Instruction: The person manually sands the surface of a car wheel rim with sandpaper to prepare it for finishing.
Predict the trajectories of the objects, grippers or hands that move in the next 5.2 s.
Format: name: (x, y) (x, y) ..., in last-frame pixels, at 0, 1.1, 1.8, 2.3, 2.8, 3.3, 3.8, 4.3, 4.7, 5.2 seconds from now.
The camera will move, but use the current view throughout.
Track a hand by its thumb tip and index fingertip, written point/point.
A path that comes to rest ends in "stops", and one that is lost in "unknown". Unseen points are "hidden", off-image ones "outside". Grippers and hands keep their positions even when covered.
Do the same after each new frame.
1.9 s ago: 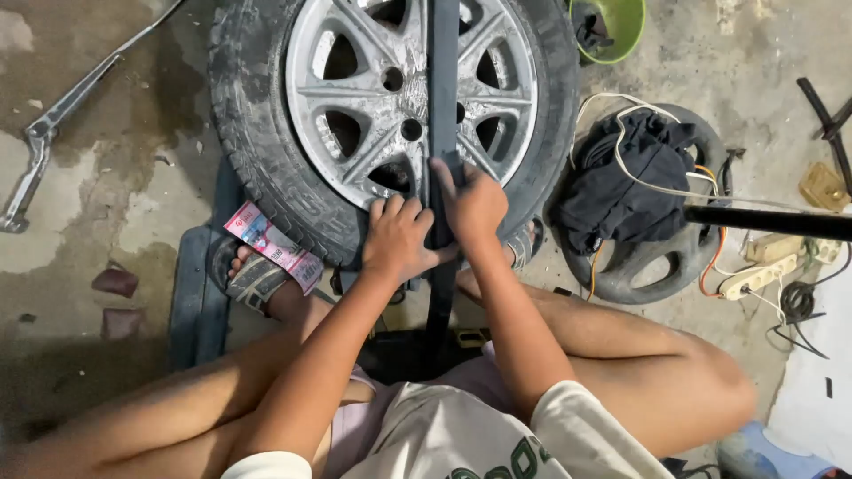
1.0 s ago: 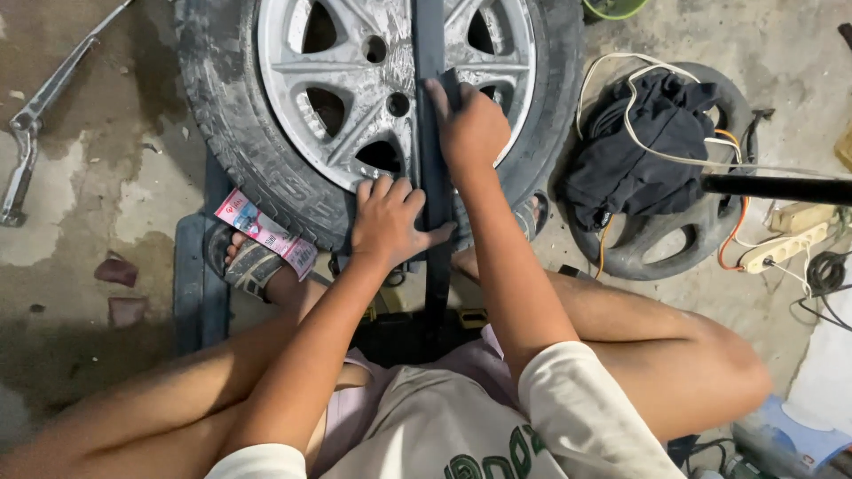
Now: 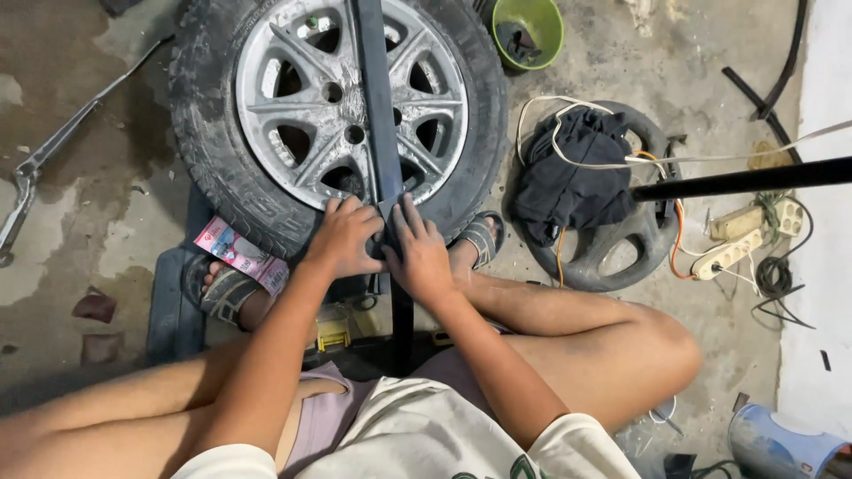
small dark gray sandpaper piece: (391, 216) (394, 173) (383, 180) (388, 147) (388, 182) (387, 191) (377, 177) (373, 186) (376, 193) (374, 182)
left hand: (377, 261)/(373, 235) (386, 263)/(376, 237) (387, 262)/(367, 249) (338, 193)/(333, 195) (334, 181)/(331, 184) (338, 174)/(331, 185) (421, 232)/(403, 178) (419, 242)/(399, 186) (372, 273)/(358, 278) (380, 315)/(375, 310)
right hand: (389, 250)/(397, 207) (397, 203)/(390, 164) (383, 208)/(378, 173) (354, 195)/(388, 145) (344, 238)/(378, 179) (356, 254)/(385, 194) (369, 214)/(371, 172) (362, 228)/(374, 183) (359, 244)/(373, 191) (354, 236)/(373, 186)

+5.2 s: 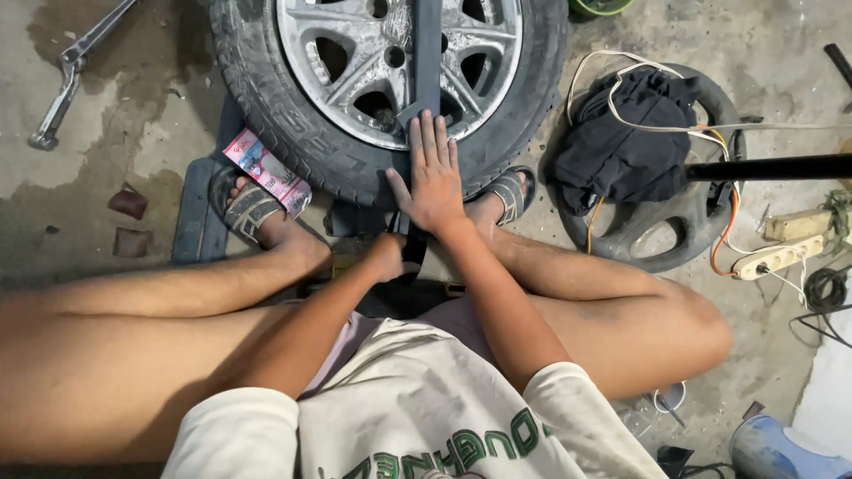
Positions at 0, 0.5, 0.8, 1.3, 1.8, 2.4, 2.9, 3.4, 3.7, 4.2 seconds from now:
small dark gray sandpaper piece: (417, 120) (426, 127) (416, 141) (424, 107) (426, 94) (424, 125) (428, 97) (428, 81) (428, 83) (428, 108)
left hand: (405, 265)/(401, 260) (395, 319)/(387, 285) (421, 104)/(416, 73) (392, 160)/(389, 111) (421, 200)/(389, 149) (407, 172)/(398, 142) (417, 184)/(400, 141) (424, 193)/(396, 146) (423, 207)/(398, 146) (421, 197)/(400, 145)
right hand: (389, 175)/(415, 124) (393, 171)/(416, 122) (386, 193)/(411, 142) (399, 155)/(422, 109) (397, 144)/(420, 97) (393, 169)/(421, 118) (393, 154)/(424, 103) (399, 136)/(425, 89) (404, 137)/(429, 93) (400, 153)/(427, 106)

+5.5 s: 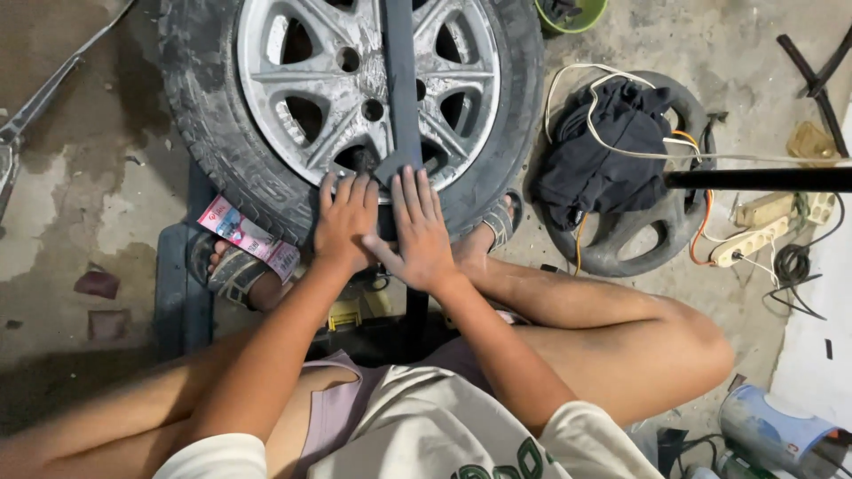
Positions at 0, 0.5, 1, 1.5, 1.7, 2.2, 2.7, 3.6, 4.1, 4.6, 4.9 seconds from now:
small dark gray sandpaper piece: (398, 172) (399, 149) (404, 151) (414, 171) (407, 191) (398, 182) (391, 172) (407, 154) (409, 172) (412, 200) (411, 143)
left hand: (386, 223)/(371, 179) (400, 237)/(375, 187) (412, 267)/(386, 197) (404, 248)/(383, 191) (383, 225)/(380, 183) (379, 207)/(370, 176) (396, 274)/(369, 202) (390, 271)/(374, 204) (392, 267)/(374, 208) (397, 257)/(378, 197) (393, 279)/(371, 202)
right hand: (360, 229)/(394, 166) (362, 213)/(396, 152) (362, 207)/(397, 154) (376, 222)/(405, 168) (377, 247)/(401, 191) (371, 243)/(393, 187) (384, 201)/(379, 164) (367, 201)/(398, 153) (371, 219)/(399, 169) (377, 236)/(403, 185) (373, 190)/(402, 145)

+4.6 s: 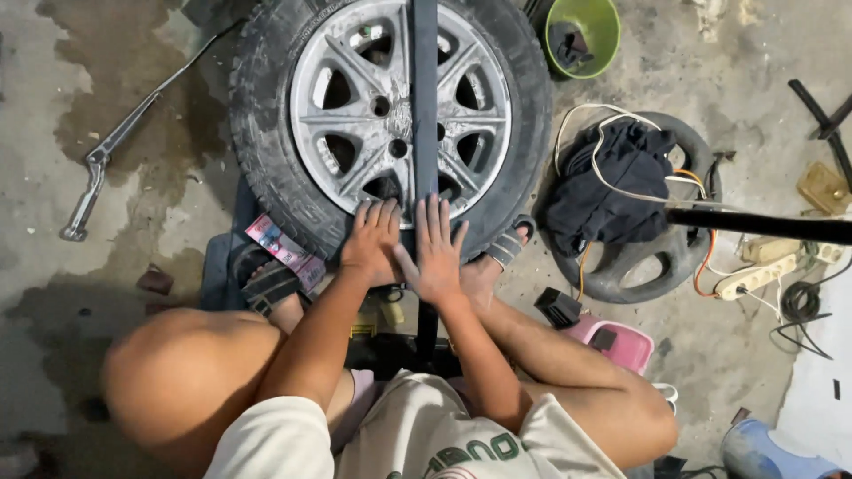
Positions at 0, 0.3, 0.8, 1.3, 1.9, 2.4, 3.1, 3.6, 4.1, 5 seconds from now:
small dark gray sandpaper piece: (427, 206) (429, 156) (411, 165) (427, 202) (421, 153) (424, 175) (417, 155) (423, 207) (427, 212) (424, 224)
left hand: (412, 257)/(398, 203) (408, 277)/(392, 208) (423, 260)/(398, 214) (408, 254)/(397, 209) (417, 278)/(395, 216) (413, 268)/(394, 213) (422, 272)/(396, 217) (404, 261)/(398, 207) (405, 259)/(396, 209) (399, 233)/(395, 208)
right hand: (395, 237)/(420, 193) (394, 197)/(420, 158) (383, 189)/(405, 161) (400, 249)/(431, 209) (395, 192)/(410, 154) (392, 209)/(417, 172) (406, 176)/(407, 150) (414, 230)/(411, 199) (392, 246)/(421, 201) (388, 265)/(415, 215)

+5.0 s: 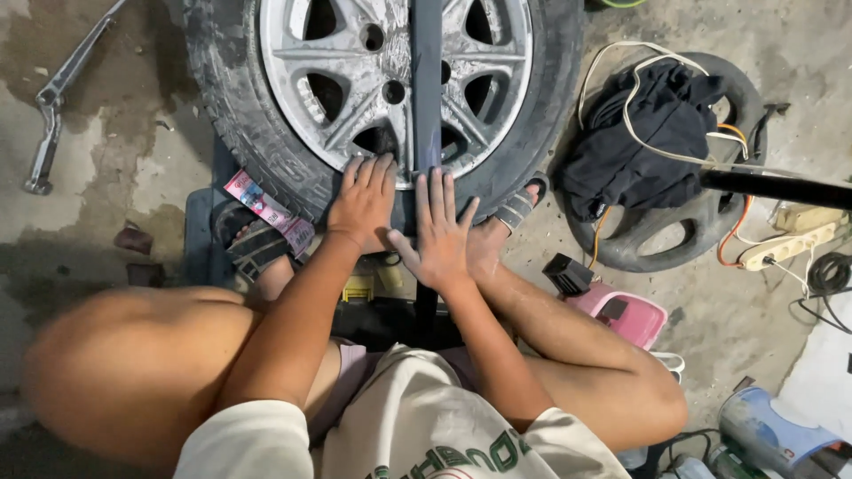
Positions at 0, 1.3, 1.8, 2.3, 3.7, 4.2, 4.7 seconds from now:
small dark gray sandpaper piece: (430, 184) (432, 149) (419, 120) (429, 175) (435, 146) (439, 151) (431, 163)
left hand: (401, 191)/(397, 161) (405, 238)/(393, 159) (408, 246)/(395, 168) (395, 228)/(396, 161) (409, 239)/(393, 176) stops
right hand: (389, 229)/(420, 173) (387, 193)/(423, 140) (414, 158)/(407, 128) (404, 214)/(420, 178) (398, 174)/(435, 131) (398, 182)/(435, 137) (394, 197)/(427, 149)

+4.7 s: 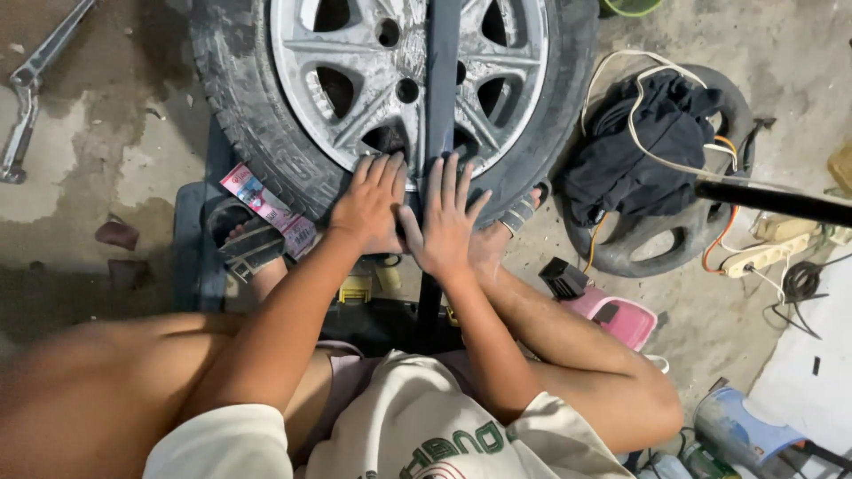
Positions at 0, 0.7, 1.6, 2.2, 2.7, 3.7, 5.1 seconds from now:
small dark gray sandpaper piece: (443, 170) (458, 92) (447, 172) (455, 82) (453, 86) (450, 61) (459, 54)
left hand: (408, 246)/(404, 168) (417, 247)/(402, 177) (412, 229)/(407, 167) (410, 239)/(406, 175) (425, 242)/(407, 172) (435, 243)/(409, 165) (437, 241)/(410, 163)
right hand: (403, 202)/(440, 156) (414, 124)/(457, 84) (406, 204)/(442, 159) (411, 106)/(450, 62) (416, 120)/(444, 75) (417, 92)/(446, 46) (424, 82)/(460, 37)

